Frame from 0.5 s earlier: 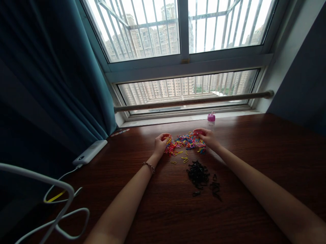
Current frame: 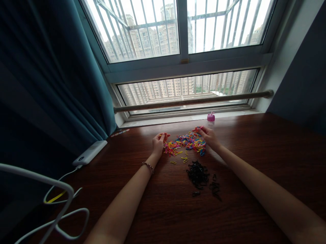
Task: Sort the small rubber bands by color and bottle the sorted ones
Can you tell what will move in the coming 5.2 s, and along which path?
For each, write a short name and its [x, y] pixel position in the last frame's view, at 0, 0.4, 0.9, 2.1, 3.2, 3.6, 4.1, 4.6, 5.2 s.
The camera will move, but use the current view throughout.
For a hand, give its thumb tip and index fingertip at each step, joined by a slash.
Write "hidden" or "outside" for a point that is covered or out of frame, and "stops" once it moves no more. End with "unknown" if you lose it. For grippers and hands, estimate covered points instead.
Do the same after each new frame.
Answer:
left hand: [165, 134]/[167, 134] [168, 138]/[170, 134] [176, 145]/[177, 141] [173, 146]/[172, 144] [160, 172]/[162, 156] [166, 180]/[171, 169] [188, 158]/[186, 150] [181, 157]/[167, 144] [178, 137]/[174, 131]
right hand: [198, 129]/[195, 129] [195, 133]/[191, 132] [191, 143]/[189, 144] [198, 150]/[193, 144] [207, 148]/[206, 148] [202, 160]/[200, 161] [194, 148]/[194, 149] [198, 152]/[197, 139] [189, 131]/[187, 129]

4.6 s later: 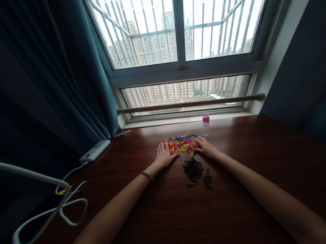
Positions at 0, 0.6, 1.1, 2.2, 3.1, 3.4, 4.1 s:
left hand: [178, 154]/[166, 143] [176, 136]/[173, 131] [172, 136]/[176, 136] [169, 145]/[170, 141] [175, 151]/[172, 156] stops
right hand: [194, 150]/[194, 139] [186, 131]/[184, 129] [190, 131]/[186, 134] [197, 136]/[193, 138] [195, 155]/[193, 159] [193, 157]/[192, 162] [200, 122]/[204, 116]

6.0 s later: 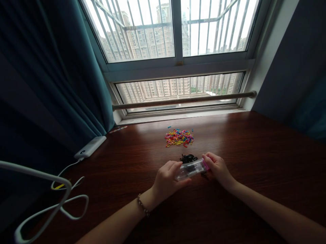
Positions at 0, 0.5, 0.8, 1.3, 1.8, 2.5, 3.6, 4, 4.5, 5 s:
small clear plastic bottle: [190, 169] [188, 166] [188, 165] [187, 163] [185, 167] [184, 154] [211, 152] [211, 156] [209, 160] [205, 161]
pink bottle cap: [206, 164] [205, 159] [206, 160] [204, 156] [203, 157] [208, 136] [202, 133] stops
left hand: [189, 183]/[184, 165] [184, 169]/[183, 167] [187, 174]/[183, 160] [179, 163]/[178, 165] [177, 157]/[182, 172] [181, 167]/[182, 157] [190, 172]/[190, 152] [190, 163]/[192, 162] [191, 161]/[194, 160] [192, 158]/[191, 156]
right hand: [204, 156]/[207, 165] [205, 162]/[202, 157] [204, 153]/[201, 152] [204, 163]/[199, 151] [207, 164]/[198, 161] [206, 138]/[206, 134] [216, 163]/[212, 155] [215, 165]/[209, 155] [214, 166]/[208, 156] [210, 170]/[204, 160]

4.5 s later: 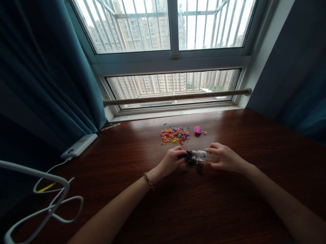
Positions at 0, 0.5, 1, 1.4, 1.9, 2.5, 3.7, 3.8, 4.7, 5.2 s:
bunch of black rubber bands: [190, 157] [190, 157] [189, 156] [191, 158] [192, 158] [190, 160] [184, 152] [182, 154] [180, 158] [174, 153]
small clear plastic bottle: [204, 157] [200, 159] [203, 157] [201, 159] [202, 155] [185, 148] [167, 159] [167, 160] [167, 161] [165, 156]
left hand: [187, 158]/[190, 157] [188, 156]/[187, 154] [188, 156]/[189, 149] [188, 156]/[187, 153] [184, 151]/[185, 143] [185, 151]/[185, 145] [165, 164]/[165, 154] [166, 166]/[166, 155] [167, 166]/[167, 155] [165, 162]/[163, 152]
right hand: [210, 163]/[204, 154] [205, 167]/[199, 157] [205, 165]/[201, 156] [204, 168]/[199, 157] [204, 166]/[199, 156] [197, 161]/[194, 151] [184, 155]/[182, 153] [182, 157]/[181, 155] [184, 155]/[184, 155] [183, 148]/[180, 148]

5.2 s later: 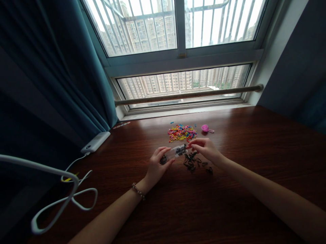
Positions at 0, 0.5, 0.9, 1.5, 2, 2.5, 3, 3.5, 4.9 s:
bunch of black rubber bands: [182, 150] [162, 153] [163, 153] [164, 154] [164, 154] [164, 154] [162, 156] [166, 159] [169, 160]
small clear plastic bottle: [174, 153] [163, 146] [161, 144] [163, 145] [164, 146] [164, 146] [167, 148] [175, 154] [176, 156]
left hand: [173, 159]/[172, 149] [163, 153]/[159, 144] [160, 151]/[159, 144] [163, 151]/[161, 144] [163, 152]/[160, 144] [163, 152]/[160, 144] [169, 155]/[164, 146] [173, 160]/[171, 151] [174, 162]/[174, 152]
right hand: [191, 146]/[188, 146] [186, 158]/[181, 150] [187, 166]/[188, 165] [186, 166]/[181, 168] [202, 158]/[199, 157] [200, 163]/[201, 160] [192, 172]/[187, 163] [194, 157]/[193, 156] [187, 152]/[190, 152]

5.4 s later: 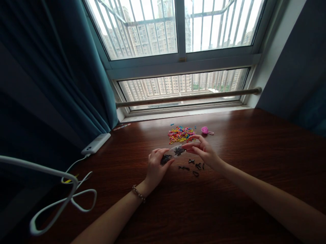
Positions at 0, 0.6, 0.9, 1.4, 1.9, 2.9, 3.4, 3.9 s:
bunch of black rubber bands: [167, 158] [165, 156] [180, 160] [218, 155] [217, 160] [218, 161] [223, 161] [223, 166]
small clear plastic bottle: [173, 153] [169, 151] [176, 150] [218, 144] [215, 149] [215, 150] [213, 154] [212, 164]
left hand: [172, 160]/[169, 151] [168, 157]/[164, 148] [176, 157]/[175, 149] [167, 165]/[166, 165] [193, 167]/[192, 157] [199, 175]/[196, 170] [196, 163]/[195, 163] [198, 161]/[197, 159]
right hand: [192, 146]/[191, 139] [193, 147]/[191, 141] [179, 167]/[179, 149] [219, 152]/[219, 141] [217, 158]/[216, 146] [218, 159]/[216, 147] [219, 165]/[213, 151] [220, 173]/[210, 160]

